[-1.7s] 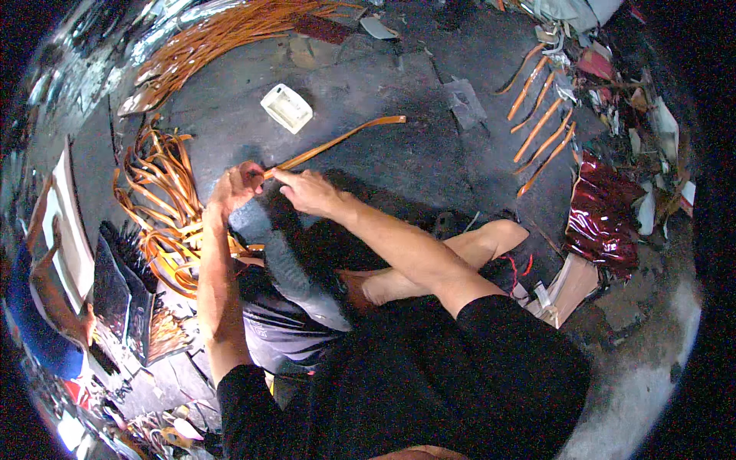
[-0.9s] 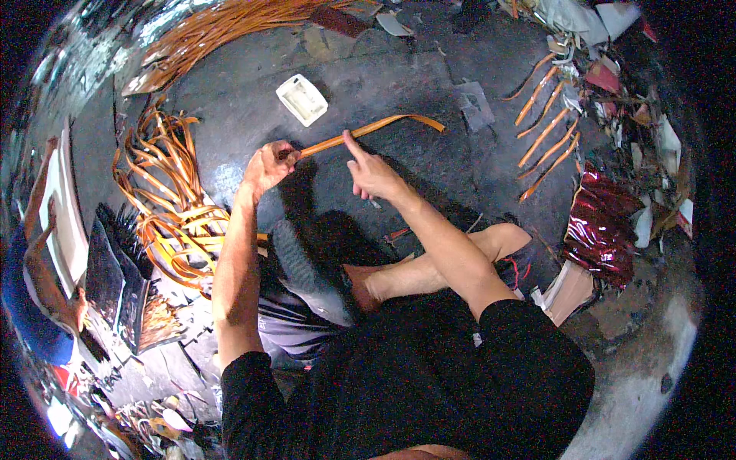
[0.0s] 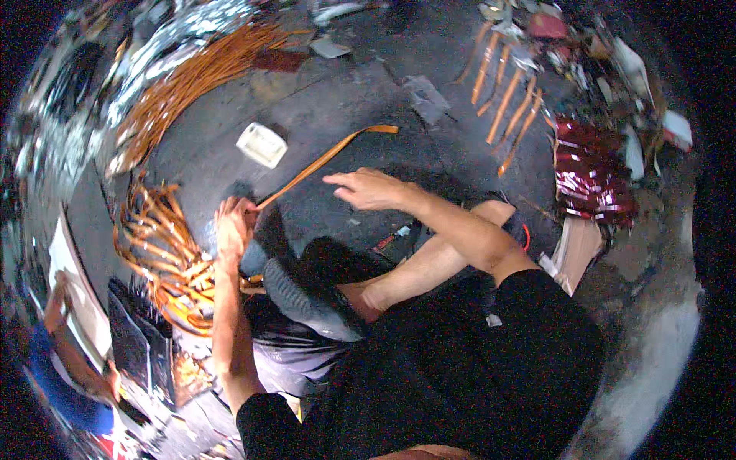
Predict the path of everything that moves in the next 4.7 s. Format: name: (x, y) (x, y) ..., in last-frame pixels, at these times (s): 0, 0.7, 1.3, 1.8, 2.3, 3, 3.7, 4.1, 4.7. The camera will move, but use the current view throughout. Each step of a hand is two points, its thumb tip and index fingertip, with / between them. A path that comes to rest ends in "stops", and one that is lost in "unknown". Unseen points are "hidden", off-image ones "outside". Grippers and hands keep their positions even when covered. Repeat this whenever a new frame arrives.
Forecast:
orange strip: (319, 162) (481, 29) (459, 50) stops
orange strip: hidden hidden hidden hidden hidden (215, 241) (287, 179) (293, 172) (310, 154)
left hand: (251, 215)/(252, 209) outside (431, 58)/(418, 60) (302, 119)/(306, 108) (164, 233)/(160, 244) (207, 242)/(207, 244) (275, 197)/(277, 189) (273, 198)/(282, 178) (268, 197)/(276, 186)
right hand: (336, 194)/(324, 181) (372, 172)/(368, 151) (357, 173)/(361, 163) (372, 172)/(369, 152) (383, 171)/(376, 154) (236, 226)/(210, 205) (277, 170)/(269, 140) (281, 153)/(285, 140) (359, 145)/(353, 122)

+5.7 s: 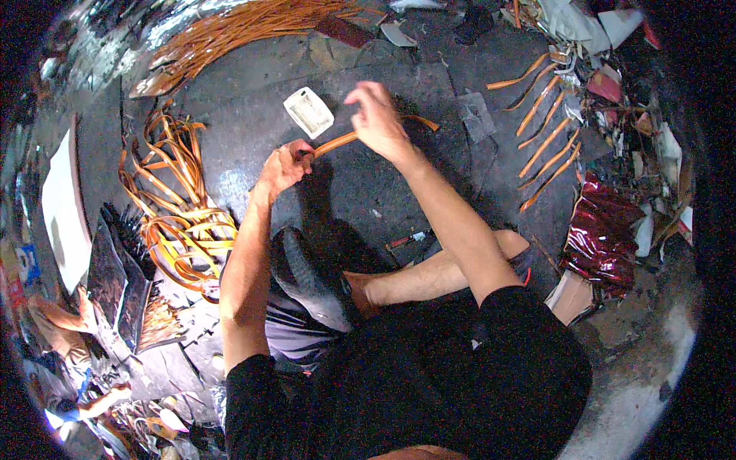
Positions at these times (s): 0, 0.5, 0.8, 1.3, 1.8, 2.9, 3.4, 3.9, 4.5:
orange strip: (343, 139) (340, 139) (334, 145) (342, 136) (371, 132) (506, 55) stops
left hand: (308, 156)/(311, 155) (257, 178)/(260, 181) (220, 190)/(223, 196) (263, 180)/(262, 174) (310, 146)/(310, 142) (472, 66)/(460, 62) (254, 146)/(255, 133) (185, 172)/(179, 175) (114, 182)/(111, 182)
right hand: (357, 115)/(349, 104) (311, 187)/(302, 153) (279, 201)/(251, 181) (353, 176)/(343, 160) (399, 188)/(395, 168) (378, 170)/(377, 166) (394, 180)/(393, 157) (398, 181)/(395, 162) (342, 193)/(331, 173)

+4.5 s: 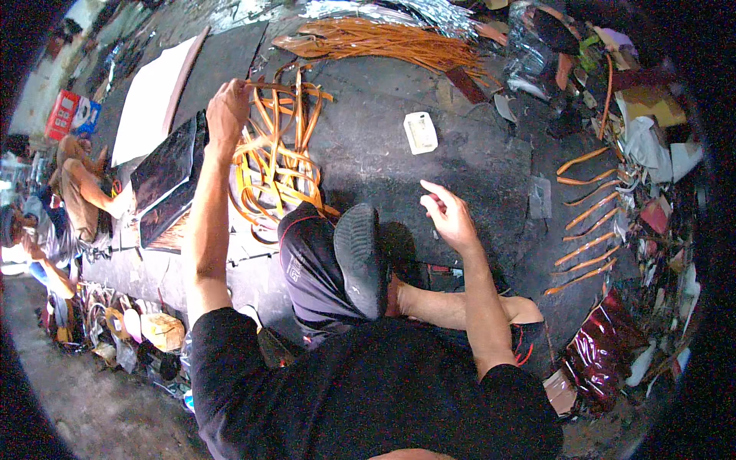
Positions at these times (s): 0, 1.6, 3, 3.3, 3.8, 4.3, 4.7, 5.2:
orange strip: (276, 87) (407, 171) (407, 169) (418, 170) (423, 170) (408, 172) (408, 170) (412, 162)
left hand: (252, 88)/(247, 87) (387, 167)/(386, 168) (383, 162)/(382, 164) (373, 165)/(375, 168) (360, 165)/(361, 168) (298, 165)/(302, 162) (318, 148)/(330, 141) (340, 166)/(342, 158)
right hand: (426, 199)/(424, 181) (409, 148)/(422, 130) (433, 153)/(432, 141) (447, 166)/(455, 154) (401, 188)/(410, 164) (356, 186)/(340, 164) (343, 175)/(329, 166) (475, 222)/(473, 210)

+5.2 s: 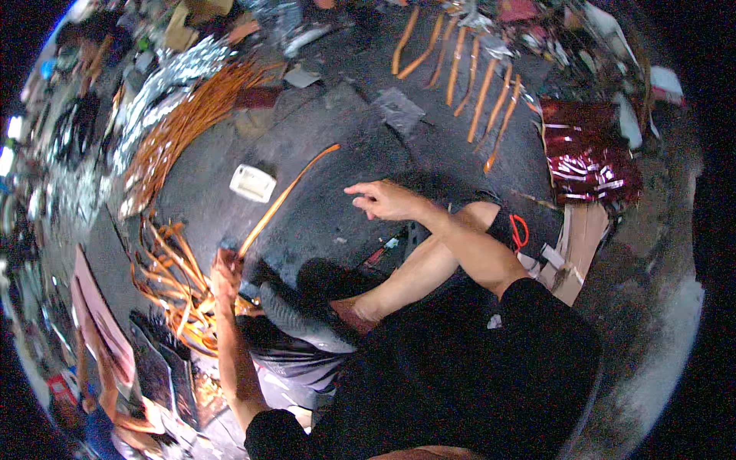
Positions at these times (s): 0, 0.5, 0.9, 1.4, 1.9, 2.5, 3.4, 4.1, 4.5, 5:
orange strip: (282, 197) (268, 199) (296, 136) outside (390, 32) stops
orange strip: hidden hidden hidden hidden hidden hidden (194, 259) (312, 180) (294, 197) (322, 164)
left hand: (236, 263)/(231, 257) (233, 263)/(230, 261) (261, 113)/(255, 114) outside (328, 94)/(322, 94) (190, 268)/(185, 272) (201, 280)/(199, 278) (277, 212)/(276, 215) (275, 213)/(274, 211) (273, 216)/(273, 208)
right hand: (355, 203)/(346, 193) (339, 202)/(333, 188) (332, 205)/(327, 191) (328, 190)/(324, 176) (332, 195)/(328, 181) (333, 210)/(322, 185) (203, 263)/(181, 231) (349, 141)/(346, 121) (262, 202)/(253, 171) (253, 188)/(262, 174)

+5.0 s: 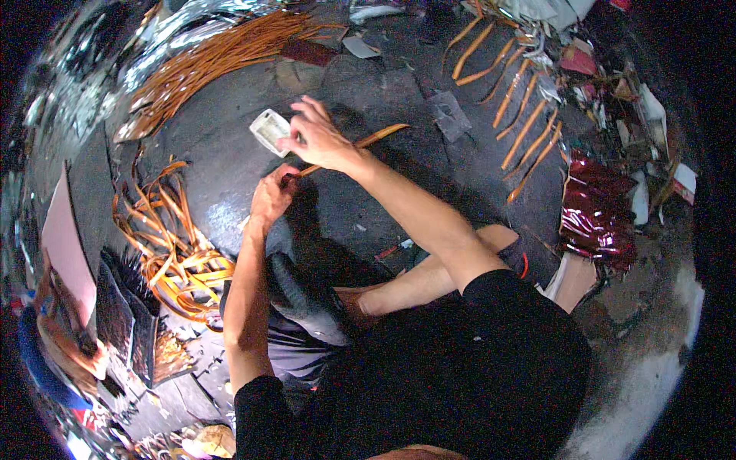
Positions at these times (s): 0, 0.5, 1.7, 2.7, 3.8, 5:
orange strip: (361, 143) (353, 148) (307, 172) (319, 162) (486, 31) (439, 38)
left hand: (293, 182)/(295, 173) (284, 185)/(290, 176) (275, 192)/(278, 192) (219, 204)/(222, 202) outside (205, 207)/(203, 202)
right hand: (283, 146)/(296, 133) (409, 150)/(409, 128) (280, 157)/(286, 136) (274, 219)/(248, 197) (386, 167)/(391, 139) (383, 178)/(380, 153)

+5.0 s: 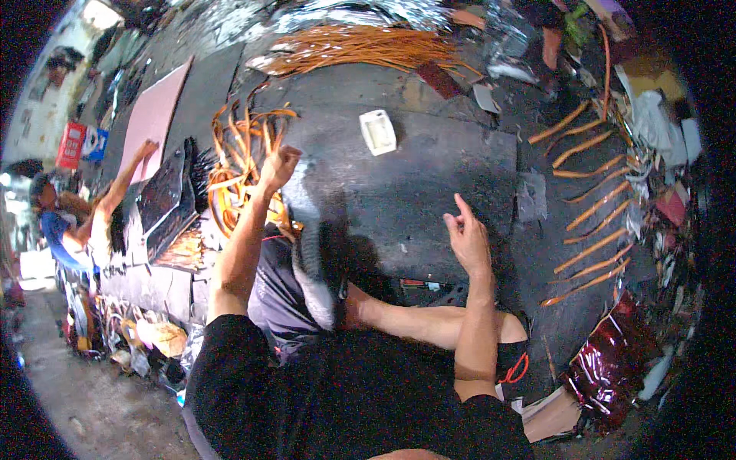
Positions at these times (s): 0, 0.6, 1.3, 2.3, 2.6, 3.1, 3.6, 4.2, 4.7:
orange strip: hidden hidden (284, 182) (399, 178) (401, 176) (420, 176) (385, 178) (387, 179) (401, 179)
left hand: (295, 157)/(296, 152) (293, 143)/(285, 134) (271, 183)/(272, 183) (376, 177)/(376, 177) (375, 176)/(377, 174) (370, 170)/(373, 171) (296, 175)/(299, 178) (308, 169)/(317, 162) (310, 188)/(319, 185)
right hand: (448, 217)/(457, 196) (439, 227)/(444, 209) (297, 181)/(292, 161) (368, 153)/(387, 131) (398, 148)/(408, 141) (452, 196)/(460, 175) (340, 199)/(333, 171) (318, 194)/(311, 182) (436, 228)/(438, 212)

